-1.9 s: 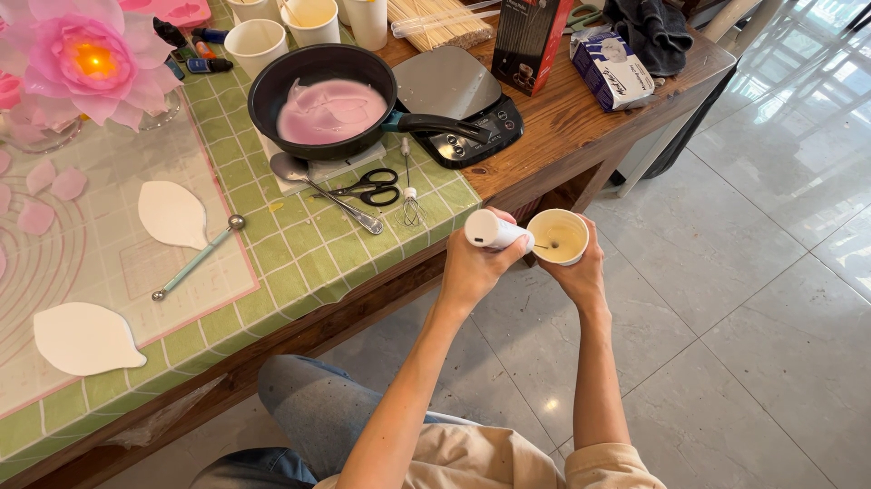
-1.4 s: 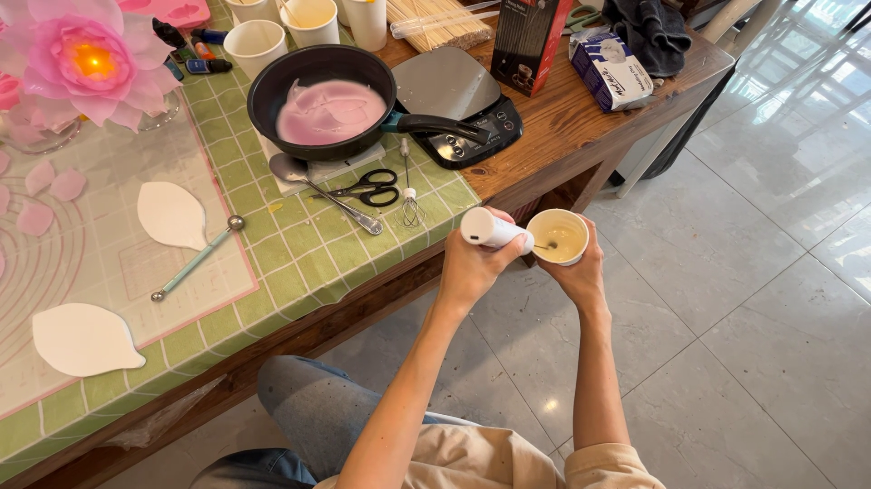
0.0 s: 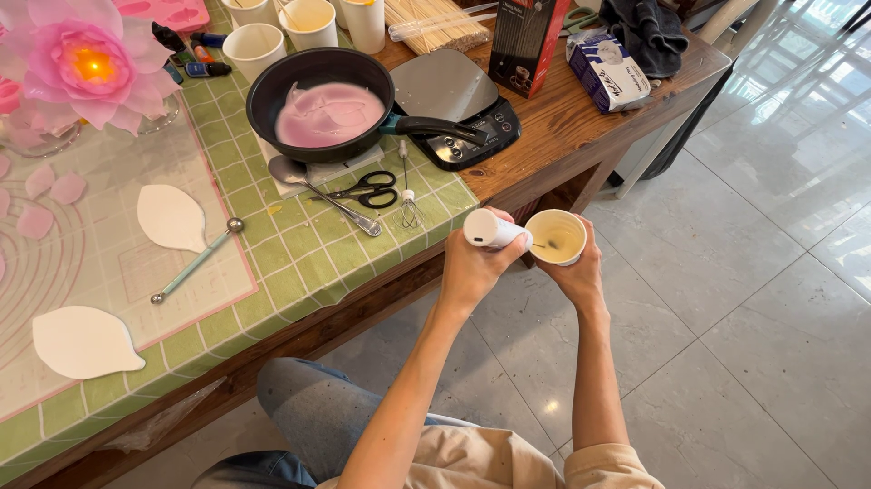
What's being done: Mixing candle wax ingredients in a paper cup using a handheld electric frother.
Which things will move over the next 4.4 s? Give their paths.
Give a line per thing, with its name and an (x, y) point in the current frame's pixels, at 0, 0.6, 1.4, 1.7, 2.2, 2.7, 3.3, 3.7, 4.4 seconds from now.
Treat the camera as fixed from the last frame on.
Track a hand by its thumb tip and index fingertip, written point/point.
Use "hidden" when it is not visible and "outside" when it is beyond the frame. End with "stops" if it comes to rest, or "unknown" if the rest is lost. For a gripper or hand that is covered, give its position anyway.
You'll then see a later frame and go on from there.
left hand: (528, 237)/(515, 228) (530, 242)/(517, 230) (528, 243)/(516, 230) (528, 243)/(517, 230) (541, 246)/(530, 232) (538, 247)/(526, 235) (537, 249)/(525, 237) (538, 252)/(527, 241) (531, 251)/(519, 240)

